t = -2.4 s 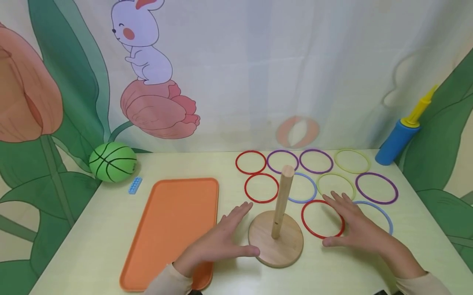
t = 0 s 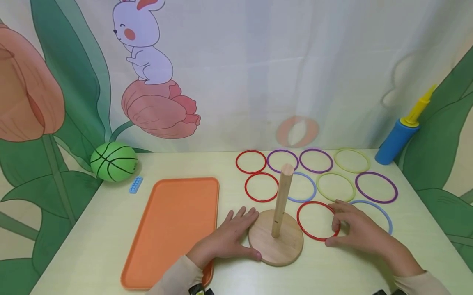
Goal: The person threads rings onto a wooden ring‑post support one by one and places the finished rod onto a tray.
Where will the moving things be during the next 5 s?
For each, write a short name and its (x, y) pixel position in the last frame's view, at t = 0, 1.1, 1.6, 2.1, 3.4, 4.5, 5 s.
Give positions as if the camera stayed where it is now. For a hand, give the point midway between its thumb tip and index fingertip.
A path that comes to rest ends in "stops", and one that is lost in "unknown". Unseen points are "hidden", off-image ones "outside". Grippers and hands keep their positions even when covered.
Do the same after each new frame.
red plastic ring: (319, 220) (318, 218) (317, 215) (320, 210) (325, 196) (335, 180) (335, 174)
right hand: (323, 230) (322, 228) (322, 225) (325, 220) (331, 211) (343, 200) (342, 195)

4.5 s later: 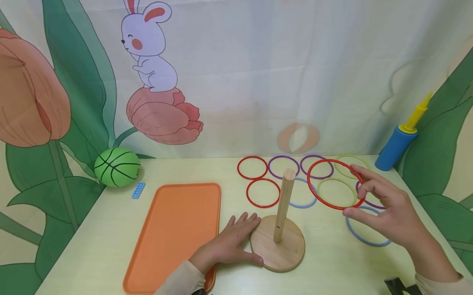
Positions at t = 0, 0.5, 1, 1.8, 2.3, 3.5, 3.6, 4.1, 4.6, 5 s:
red plastic ring: (336, 184) (336, 179) (337, 173) (317, 169) (303, 171) (291, 190) (291, 191) (289, 195) (286, 201) (285, 204)
right hand: (344, 204) (343, 200) (344, 195) (325, 195) (313, 197) (303, 212) (303, 213) (302, 216) (299, 219) (298, 222)

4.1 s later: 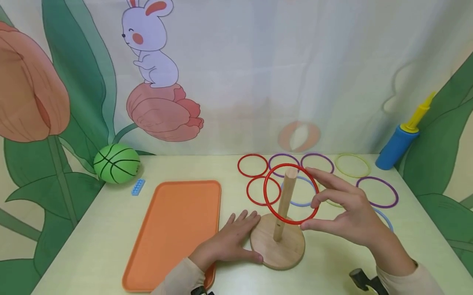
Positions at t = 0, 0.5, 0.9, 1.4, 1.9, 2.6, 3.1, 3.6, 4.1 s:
red plastic ring: (291, 193) (288, 199) (287, 203) (287, 207) (288, 212) (285, 217) (285, 216) (283, 219) (282, 223)
right hand: (303, 214) (300, 218) (299, 220) (299, 225) (300, 229) (296, 233) (296, 232) (296, 235) (295, 237)

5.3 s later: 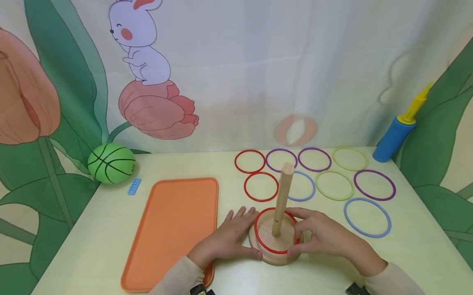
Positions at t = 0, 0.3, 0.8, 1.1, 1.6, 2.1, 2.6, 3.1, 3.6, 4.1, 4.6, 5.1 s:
right hand: (289, 243) (288, 244) (287, 247) (287, 248) (287, 247) (287, 246) (284, 243) (281, 238) (303, 225) (351, 215) (362, 220) (360, 220)

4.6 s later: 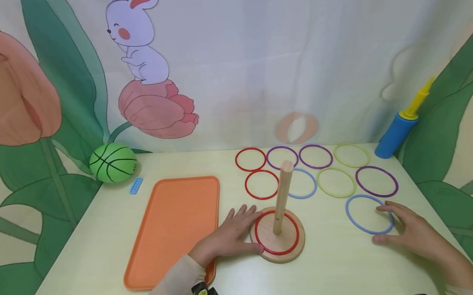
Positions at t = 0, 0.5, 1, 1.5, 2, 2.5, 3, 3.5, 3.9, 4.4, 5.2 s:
light blue plastic ring: (370, 215) (368, 216) (366, 218) (367, 219) (363, 218) (363, 215) (361, 210) (357, 205) (353, 200) (348, 194) (348, 187)
right hand: (364, 218) (361, 217) (358, 216) (358, 217) (362, 227) (361, 225) (361, 223) (360, 221) (359, 216) (356, 212) (357, 207)

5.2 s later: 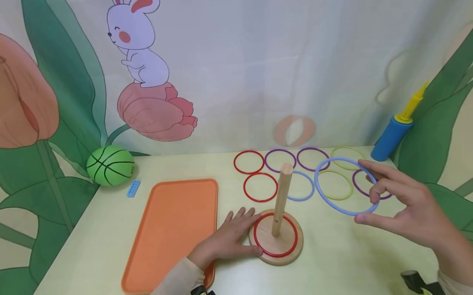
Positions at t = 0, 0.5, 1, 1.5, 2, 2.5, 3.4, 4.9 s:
light blue plastic ring: (347, 187) (344, 177) (333, 173) (309, 171) (296, 177) (293, 185) (292, 201) (282, 219)
right hand: (355, 207) (357, 200) (348, 196) (325, 195) (313, 199) (310, 204) (306, 221) (297, 236)

